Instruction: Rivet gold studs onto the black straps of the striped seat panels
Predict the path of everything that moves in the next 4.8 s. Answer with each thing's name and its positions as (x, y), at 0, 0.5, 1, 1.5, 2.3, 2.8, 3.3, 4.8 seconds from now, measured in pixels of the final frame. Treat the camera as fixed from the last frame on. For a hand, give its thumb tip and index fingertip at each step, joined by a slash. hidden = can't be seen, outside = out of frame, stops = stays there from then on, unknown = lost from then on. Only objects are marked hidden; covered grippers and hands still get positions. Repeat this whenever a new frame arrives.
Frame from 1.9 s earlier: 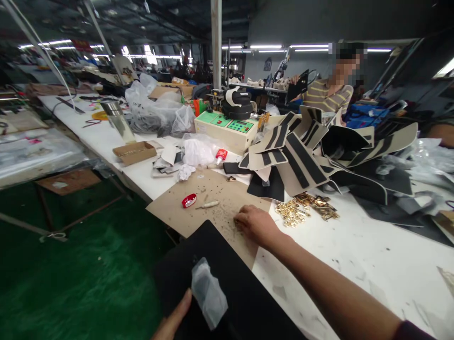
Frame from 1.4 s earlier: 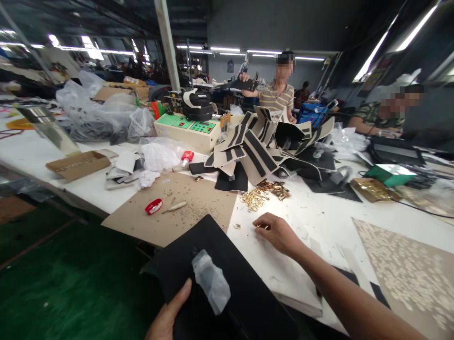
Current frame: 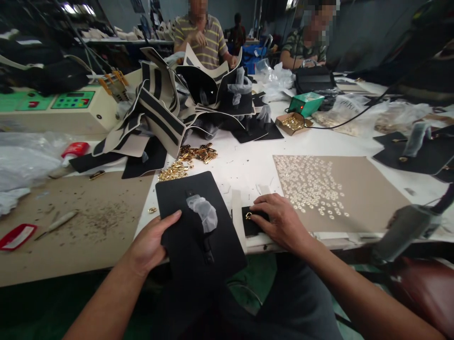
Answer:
black and beige striped panel with wrapped handle: (201, 231) (200, 231) (199, 232) (199, 235) (198, 237) (198, 240) (202, 297) (253, 273)
left hand: (185, 216)/(191, 209) (185, 215)/(190, 209) (184, 217)/(190, 211) (182, 217)/(188, 210) (180, 219)/(187, 211) (180, 219)/(186, 212) (198, 296)/(204, 264) (243, 227)/(245, 228)
right hand: (251, 215)/(249, 212) (250, 214)/(247, 216) (247, 218)/(243, 220) (247, 216)/(244, 219) (249, 221)/(244, 220) (245, 221)/(242, 225) (211, 334)/(219, 252) (257, 225)/(254, 224)

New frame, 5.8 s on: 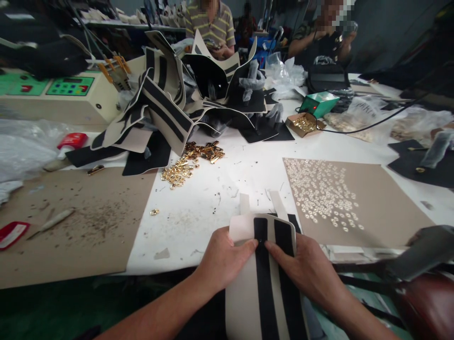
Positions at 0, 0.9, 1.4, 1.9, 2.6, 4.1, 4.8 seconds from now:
black and beige striped panel with wrapped handle: (265, 286) (272, 286) (266, 277) (262, 270) (263, 273) (265, 292) (262, 293)
left hand: (257, 240)/(262, 234) (262, 239)/(261, 232) (256, 244)/(263, 242) (253, 226)/(255, 228) (251, 226)/(253, 216) (255, 236)/(256, 226) (256, 237)/(257, 226)
right hand: (268, 238)/(265, 236) (270, 235)/(265, 233) (269, 241)/(264, 239) (264, 225)/(266, 228) (262, 222)/(268, 222) (318, 223)/(317, 227) (257, 226)/(257, 234)

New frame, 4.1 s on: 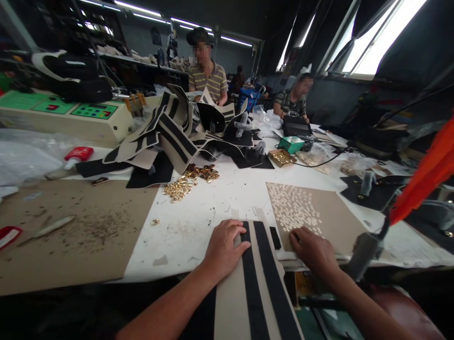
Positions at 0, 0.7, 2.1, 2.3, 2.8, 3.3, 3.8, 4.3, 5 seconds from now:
black and beige striped panel with wrapped handle: (254, 291) (251, 291) (252, 293) (253, 290) (250, 286) (252, 289) (251, 285) (251, 282) (255, 298)
gray electric screwdriver with orange strap: (363, 255) (363, 255) (363, 255) (365, 256) (365, 231) (281, 201) (279, 203) (263, 207) (280, 202)
right hand: (294, 235)/(295, 239) (247, 233)/(247, 241) (358, 263)/(367, 267) (357, 254)/(377, 255) (355, 228)/(343, 222) (268, 199)/(263, 199) (254, 205)/(257, 214) (238, 219)/(244, 222) (256, 209)/(260, 218)

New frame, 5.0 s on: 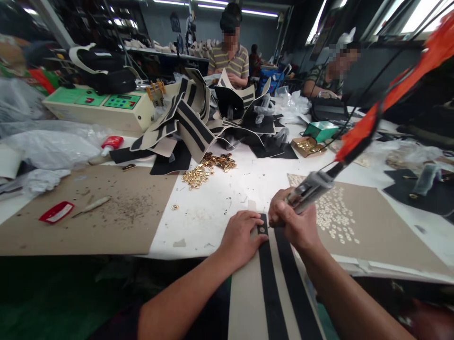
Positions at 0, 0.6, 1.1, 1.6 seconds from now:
black and beige striped panel with wrapped handle: (270, 291) (269, 288) (271, 270) (267, 281)
gray electric screwdriver with orange strap: (305, 195) (380, 237) (384, 234) (394, 240)
left hand: (265, 236)/(265, 225) (269, 230)/(268, 221) (270, 228)/(267, 219) (273, 230)/(268, 220)
right hand: (277, 201)/(279, 211) (366, 237)/(368, 243) (367, 235)/(368, 244) (379, 240)/(371, 242)

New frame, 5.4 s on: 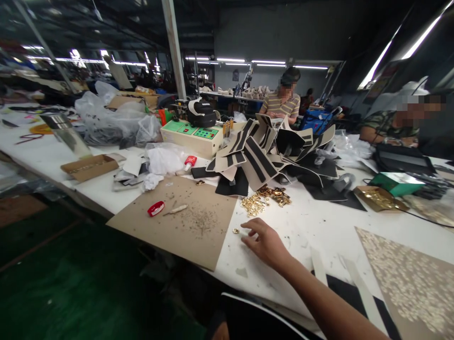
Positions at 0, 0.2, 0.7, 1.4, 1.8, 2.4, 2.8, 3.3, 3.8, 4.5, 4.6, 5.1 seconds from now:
black and beige striped panel with wrapped handle: hidden hidden (270, 298) (296, 274) (298, 276) (298, 278) (297, 275) (308, 304) outside outside outside outside
small gold stud fitting: (236, 231) (236, 232) hidden hidden hidden (329, 280) (330, 281) (332, 284) (332, 280) (332, 280) (332, 280) hidden
right hand: (244, 237)/(240, 228) (239, 234)/(235, 231) (347, 261)/(344, 265) (338, 283)/(339, 288) (338, 285)/(334, 289) (343, 286)/(335, 286) (343, 287)/(336, 284) (354, 293)/(341, 284) outside outside (386, 339)/outside (359, 294)/(353, 291)

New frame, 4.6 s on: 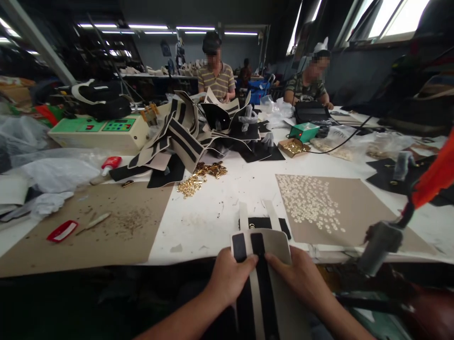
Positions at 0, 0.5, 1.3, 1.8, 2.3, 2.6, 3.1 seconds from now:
black and beige striped panel with wrapped handle: (264, 290) (266, 274) (262, 268) (259, 264) (265, 253) (263, 258) (262, 264)
small round metal washer: hidden (271, 311) (266, 305) (265, 301) (264, 299) stops
left hand: (256, 255)/(258, 255) (251, 228)/(252, 230) (249, 221)/(253, 221) (245, 221)/(241, 196) (252, 227)/(252, 220) stops
right hand: (268, 252)/(266, 258) (263, 229)/(263, 228) (260, 225)/(267, 228) (260, 226)/(263, 224) (263, 221)/(265, 215) (325, 224)/(324, 222) (328, 228)/(326, 229)

